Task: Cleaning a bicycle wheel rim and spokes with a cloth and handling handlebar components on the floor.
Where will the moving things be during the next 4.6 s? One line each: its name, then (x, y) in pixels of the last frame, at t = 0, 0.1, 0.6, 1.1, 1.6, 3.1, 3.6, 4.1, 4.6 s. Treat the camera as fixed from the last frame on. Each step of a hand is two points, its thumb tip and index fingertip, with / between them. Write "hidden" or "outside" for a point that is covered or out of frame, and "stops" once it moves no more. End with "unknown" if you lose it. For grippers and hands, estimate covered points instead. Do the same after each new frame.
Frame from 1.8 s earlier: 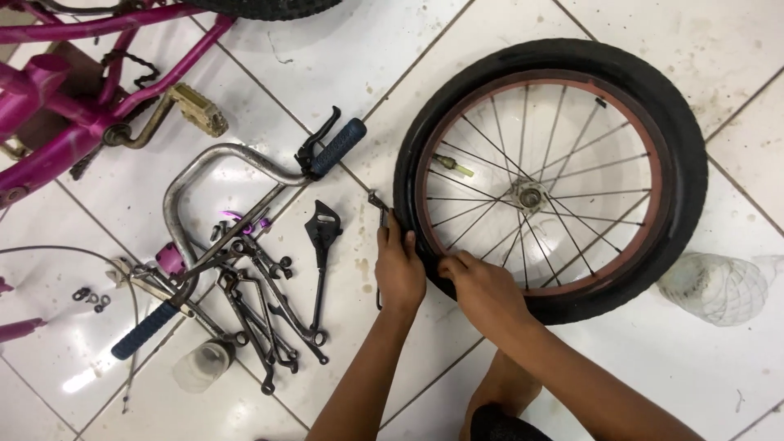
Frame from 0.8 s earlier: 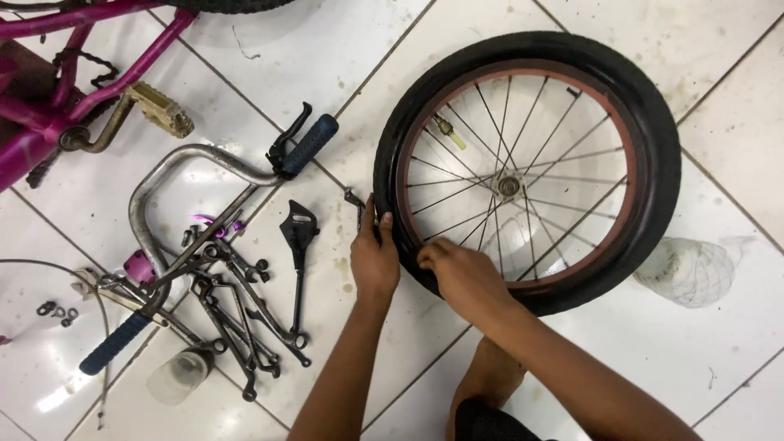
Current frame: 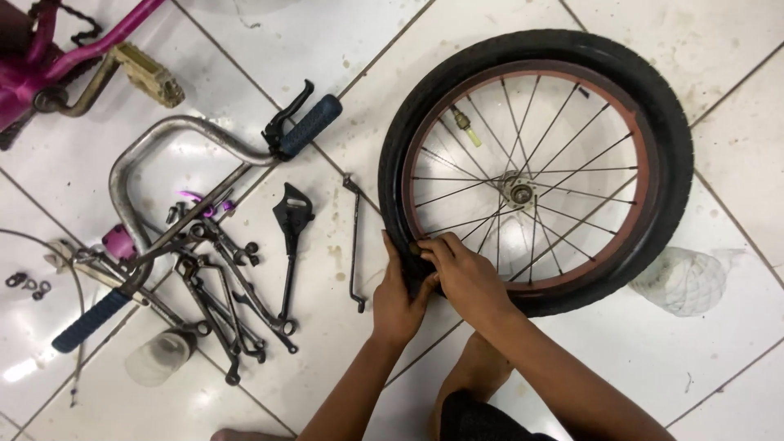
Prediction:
detached bicycle wheel with red rim: (534, 175) (539, 174) (535, 182) (522, 184) (527, 179) (541, 202) (538, 205) (535, 206) (516, 204)
small olive-yellow sponge: (415, 249) (414, 243) (409, 226) (427, 260) hidden hidden hidden hidden (485, 215)
left hand: (438, 276)/(384, 235) (438, 274)/(385, 233) (418, 258)/(376, 216) (390, 212)/(365, 164) (438, 291)/(387, 254) (421, 266)/(386, 232) (449, 308)/(404, 265) (444, 308)/(394, 268) (439, 311)/(384, 268)
right hand: (428, 255)/(423, 244) (429, 244)/(424, 240) (423, 243)/(424, 243) (432, 262)/(431, 261) (436, 246)/(428, 247) (418, 244)/(417, 243) (425, 254)/(415, 257) (415, 268)/(418, 267) (491, 237)/(492, 230)

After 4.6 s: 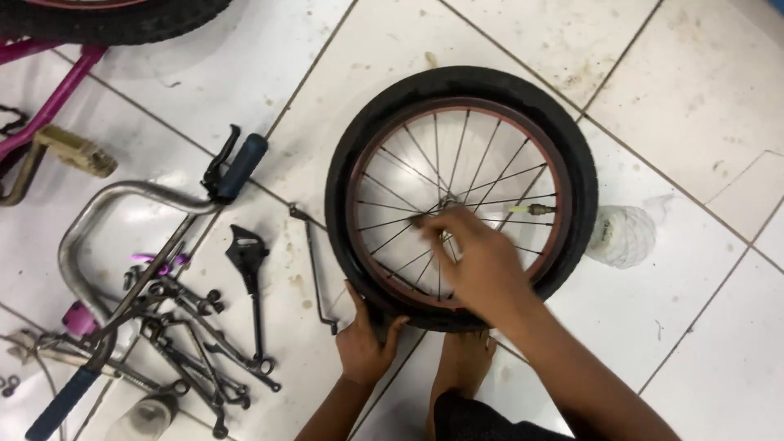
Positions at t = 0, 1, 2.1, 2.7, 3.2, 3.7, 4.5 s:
detached bicycle wheel with red rim: (459, 201) (467, 201) (438, 211) (436, 216) (431, 212) (437, 212) (439, 216)
small olive-yellow sponge: (420, 220) (464, 221) (436, 205) (431, 243) (432, 241) (428, 240) (422, 237)
left hand: (405, 317)/(345, 285) (404, 316)/(346, 284) (345, 265)/(306, 259) (373, 293)/(318, 289) (371, 289)/(312, 286) (375, 290)/(317, 286) (377, 292)/(318, 286)
right hand: (429, 240)/(429, 233) (481, 227)/(478, 224) (448, 214)/(443, 214) (450, 245)/(449, 238) (430, 249)/(431, 247) (438, 251)/(432, 248) (430, 224)/(427, 224)

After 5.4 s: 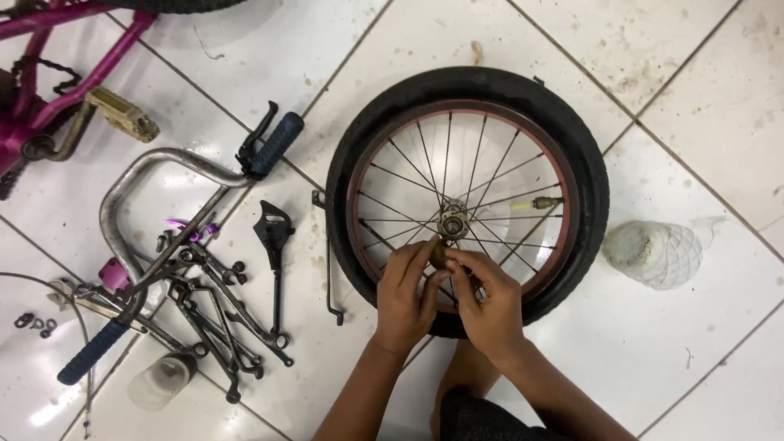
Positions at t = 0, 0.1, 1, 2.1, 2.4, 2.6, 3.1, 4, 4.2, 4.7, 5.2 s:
small olive-yellow sponge: (439, 255) (443, 252) (439, 224) (466, 237) (474, 238) (462, 236) (458, 230) (451, 221) (453, 224) (457, 224) (464, 222)
small clear plastic cup: (160, 381) (160, 381) (160, 381) (160, 381) (160, 381) (160, 381) (160, 381) (160, 381) (167, 381) (235, 336) (296, 287)
left hand: (445, 265)/(437, 234) (444, 256)/(440, 231) (437, 229)/(446, 227) (455, 236)/(471, 231) (469, 245)/(483, 241) (449, 243)/(467, 237) (452, 244)/(453, 244) (200, 399)/(151, 361) (186, 398)/(164, 357) (259, 362)/(248, 302) (305, 313)/(295, 263)
right hand: (451, 263)/(443, 251) (462, 262)/(451, 249) (471, 233)/(466, 206) (496, 241)/(491, 211) (505, 243)/(503, 213) (497, 235)/(493, 207) (455, 261)/(451, 228) (451, 234)/(452, 219) (454, 231)/(452, 220) (460, 233)/(460, 224) (468, 224)/(464, 222)

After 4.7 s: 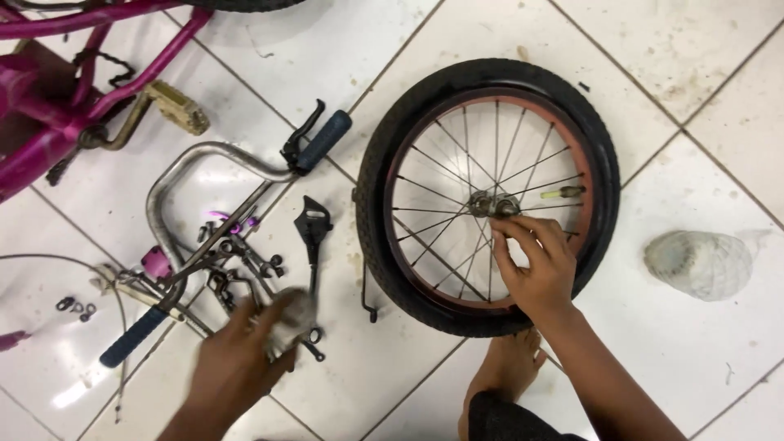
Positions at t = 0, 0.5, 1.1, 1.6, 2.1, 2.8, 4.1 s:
small olive-yellow sponge: (497, 220) (505, 219) (492, 220) (487, 220) (457, 227) outside (180, 411)
small clear plastic cup: (287, 316) (332, 279) (349, 281) stops
black kickstand: (312, 240) (312, 240) (312, 240) (322, 233) (228, 209) outside outside
left hand: (292, 353)/(284, 293) (338, 308)/(330, 257) (239, 345)/(231, 323) (334, 234)/(312, 214) (257, 213)/(244, 203) outside/(165, 360) (99, 421)/(265, 346)
right hand: (500, 229)/(501, 220) (508, 221)/(505, 218) (495, 224)/(495, 223) (498, 223)/(495, 215) (464, 234)/(465, 224) outside (206, 404)/(196, 402)

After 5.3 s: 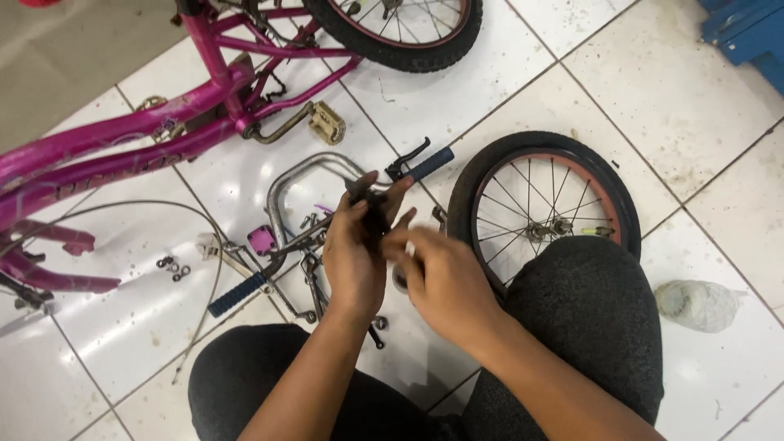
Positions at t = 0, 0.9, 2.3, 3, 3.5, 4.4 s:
small olive-yellow sponge: hidden (402, 212) (383, 224) (386, 245) (388, 258) (439, 222)
black kickstand: (372, 224) (406, 249) (392, 246) (341, 218) (324, 222) (362, 259)
left hand: (361, 202)/(376, 179) (394, 218)/(431, 269) (365, 194)/(404, 196) (277, 174)/(331, 170) (250, 168)/(290, 187) (359, 212)/(342, 228)
right hand: (392, 250)/(388, 245) (423, 215)/(415, 215) (401, 238)/(390, 237) (400, 245)/(390, 243) (396, 247)/(390, 241) (443, 216)/(448, 216)

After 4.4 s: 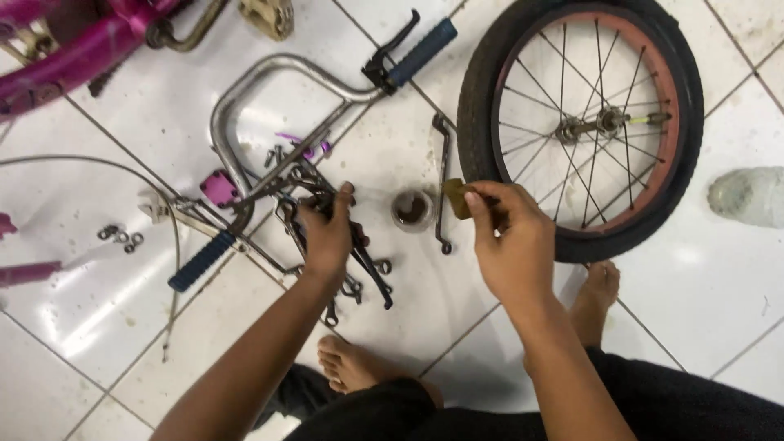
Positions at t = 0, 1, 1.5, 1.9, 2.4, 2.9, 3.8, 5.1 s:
small olive-yellow sponge: (457, 197) (526, 178) (502, 197) (501, 180) (492, 193) (482, 203) (463, 221) hidden
black kickstand: (354, 239) (353, 188) (353, 188) (353, 188) (353, 188) (353, 188) (361, 189) (431, 291)
black cloth: (298, 394) hidden hidden hidden (361, 311) (432, 255) (478, 262) hidden
left hand: (340, 182)/(321, 197) (319, 279)/(294, 253) unknown
right hand: (465, 193)/(470, 191) (546, 175)/(542, 168) (501, 194)/(501, 192) (511, 179)/(506, 174) (506, 208)/(496, 204) (472, 264)/(458, 247) (462, 267)/(457, 272) (517, 349)/(561, 275)

